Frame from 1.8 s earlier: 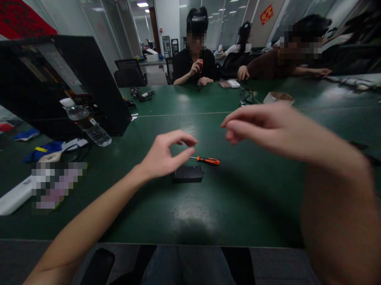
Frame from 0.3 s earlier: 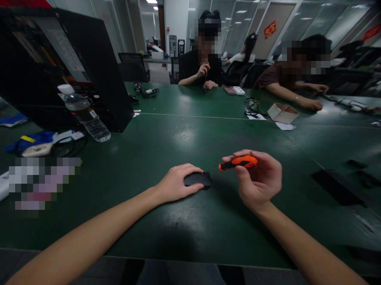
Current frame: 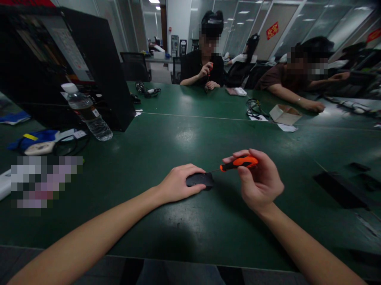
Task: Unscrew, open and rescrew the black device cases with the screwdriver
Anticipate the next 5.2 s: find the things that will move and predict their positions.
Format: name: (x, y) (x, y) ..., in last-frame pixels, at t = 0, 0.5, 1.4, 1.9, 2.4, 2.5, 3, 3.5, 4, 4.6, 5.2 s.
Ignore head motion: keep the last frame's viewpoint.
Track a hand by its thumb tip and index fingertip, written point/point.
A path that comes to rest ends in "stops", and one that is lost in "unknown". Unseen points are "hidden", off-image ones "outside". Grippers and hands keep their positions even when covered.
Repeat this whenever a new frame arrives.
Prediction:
orange and black screwdriver: (234, 165) (225, 157) (213, 155) (206, 163) (204, 164) (205, 168) (234, 174) (232, 173) (234, 173) (234, 176) (228, 175)
left hand: (205, 187)/(207, 174) (204, 187)/(206, 174) (202, 188)/(201, 175) (201, 188)/(201, 175) (202, 188)/(199, 178) (201, 187)/(198, 179) (199, 191)/(203, 174) stops
right hand: (237, 168)/(247, 152) (219, 159)/(221, 154) (211, 152)/(207, 157) (200, 161)/(200, 164) (203, 165)/(196, 167) (205, 169)/(192, 169) (234, 165)/(245, 174) (236, 164)/(247, 176) (237, 163)/(247, 175) (232, 170)/(247, 181) (221, 165)/(230, 178)

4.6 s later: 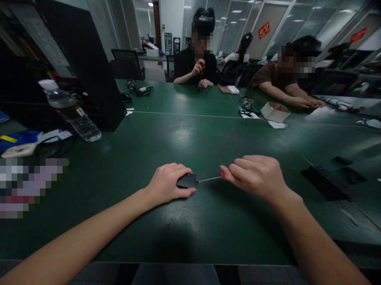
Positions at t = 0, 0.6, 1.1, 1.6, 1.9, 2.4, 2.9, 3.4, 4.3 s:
orange and black screwdriver: (224, 174) (220, 174) (221, 173) (218, 176) (219, 177) (219, 174) (211, 185) (206, 177) (214, 185)
right hand: (222, 169)/(236, 179) (212, 164)/(222, 177) (218, 166)/(233, 174) (209, 163)/(221, 181) (208, 165)/(221, 184) (215, 166)/(230, 173) (232, 189)/(217, 187) (213, 177)/(215, 182) (213, 183)/(212, 192)

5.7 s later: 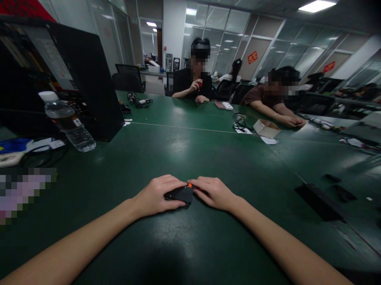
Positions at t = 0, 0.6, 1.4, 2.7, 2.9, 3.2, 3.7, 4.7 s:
orange and black screwdriver: (190, 186) (195, 182) (190, 180) stops
black case with green circuit board: (178, 198) (175, 196) (175, 196) (263, 151) (286, 166) (287, 167) (292, 171) (286, 169)
flat black case lid: (178, 193) (169, 170) (163, 167) (172, 171) (174, 170) (180, 176) (185, 191) (286, 163)
left hand: (184, 206)/(189, 186) (174, 169)/(178, 179) (168, 160)/(174, 166) (172, 171)/(172, 169) (174, 176)/(172, 172) (180, 177)/(178, 175) (183, 191)/(188, 191) (180, 192)/(188, 195)
right hand: (195, 191)/(187, 185) (197, 185)/(193, 180) (194, 184)/(190, 179) (262, 156)/(265, 146) (284, 164)/(290, 163) (262, 154)/(265, 148) (191, 186)/(183, 195) (286, 162)/(291, 161)

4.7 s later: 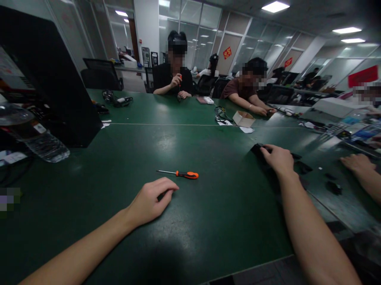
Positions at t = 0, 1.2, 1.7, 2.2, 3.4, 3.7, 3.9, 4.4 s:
orange and black screwdriver: (180, 174) (180, 174) (180, 174) (180, 174) (180, 174) (181, 173) (201, 165) (186, 171)
black case with green circuit board: (261, 154) (252, 154) (253, 153) (261, 158) stops
flat black case lid: (260, 148) (248, 149) (251, 149) (263, 155) stops
black case with green circuit board: hidden hidden hidden hidden (173, 206) (176, 206) (178, 205) (175, 198)
left hand: (171, 190)/(179, 191) (175, 200)/(184, 202) (174, 200)/(183, 203) (170, 186)/(177, 181) (177, 210)/(185, 190) (179, 208)/(188, 197) (181, 210)/(188, 195) (182, 204)/(186, 188)
right hand: (261, 147)/(264, 146) (256, 149)/(259, 145) (255, 149)/(258, 147) (259, 148)/(266, 142) (183, 187)/(182, 178) (187, 181)/(185, 176) (199, 162)/(200, 160) (178, 176)/(186, 173)

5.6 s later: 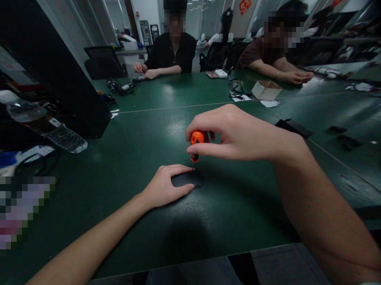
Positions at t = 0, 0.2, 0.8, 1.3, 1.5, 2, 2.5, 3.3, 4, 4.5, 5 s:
orange and black screwdriver: (196, 152) (194, 152) (188, 148) (195, 150) (187, 155) (181, 162) (220, 160) (225, 155) (202, 160) (198, 160) (201, 158)
black case with green circuit board: (187, 182) (186, 184) (186, 183) (186, 176) (184, 175) (184, 176) (183, 176) (185, 176) stops
flat black case lid: (187, 179) (186, 180) (186, 180) (186, 172) stops
left hand: (193, 186)/(197, 173) (193, 186)/(196, 173) (193, 187)/(196, 173) (190, 181)/(186, 166) (189, 179)/(185, 166) (189, 179)/(185, 166) (188, 181)/(188, 161) (190, 179)/(189, 167) (193, 178)/(192, 165) stops
right hand: (187, 153)/(193, 149) (186, 150)/(192, 147) (177, 139)/(183, 139) (189, 144)/(188, 149) (183, 147)/(182, 153) (184, 163)/(176, 168) (219, 148)/(233, 158) (224, 143)/(237, 154) (202, 164)/(203, 161) (200, 165)/(194, 160) (204, 160)/(197, 156)

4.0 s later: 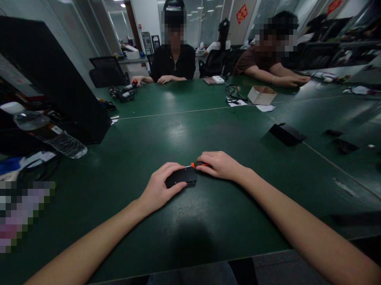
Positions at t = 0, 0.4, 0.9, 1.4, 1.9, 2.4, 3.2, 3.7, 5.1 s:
black case with green circuit board: (180, 180) (180, 180) (179, 181) (180, 182) (180, 182) (180, 182) (179, 183) (168, 185) (316, 167)
flat black case lid: (180, 176) (181, 176) (180, 177) (180, 178) (180, 178) (180, 179) (172, 168) (160, 158) (213, 169)
left hand: (186, 183)/(186, 170) (185, 183)/(186, 169) (185, 183)/(186, 169) (186, 186)/(186, 171) (187, 188)/(185, 173) (186, 187)/(185, 173) (176, 172)/(174, 163) (159, 155)/(166, 157) (183, 185)/(187, 169)
right hand: (196, 169)/(198, 165) (193, 169)/(189, 165) (197, 164)/(192, 161) (203, 162)/(195, 159) (199, 168)/(192, 164) (196, 171)/(189, 168) (197, 171)/(190, 167) (174, 195)/(165, 176) (221, 179)/(212, 169)

